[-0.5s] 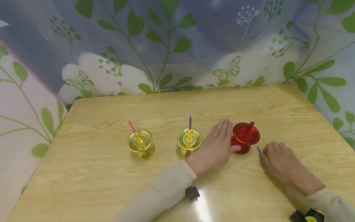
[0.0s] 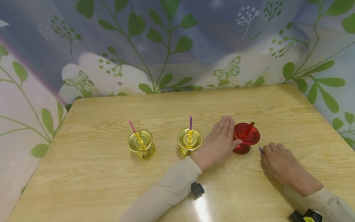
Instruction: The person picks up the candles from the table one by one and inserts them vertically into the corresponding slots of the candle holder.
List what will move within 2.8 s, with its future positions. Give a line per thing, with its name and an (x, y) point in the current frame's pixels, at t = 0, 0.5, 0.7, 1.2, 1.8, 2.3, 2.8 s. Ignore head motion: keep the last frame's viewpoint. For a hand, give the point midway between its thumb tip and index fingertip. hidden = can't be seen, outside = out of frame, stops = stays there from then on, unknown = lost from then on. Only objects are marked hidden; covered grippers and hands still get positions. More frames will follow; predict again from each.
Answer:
blue candle: (262, 151) (262, 152) (263, 150) (272, 140) (268, 118) (257, 115) (259, 114)
right hand: (261, 154) (261, 154) (262, 152) (271, 145) (262, 123) (253, 119) (255, 117)

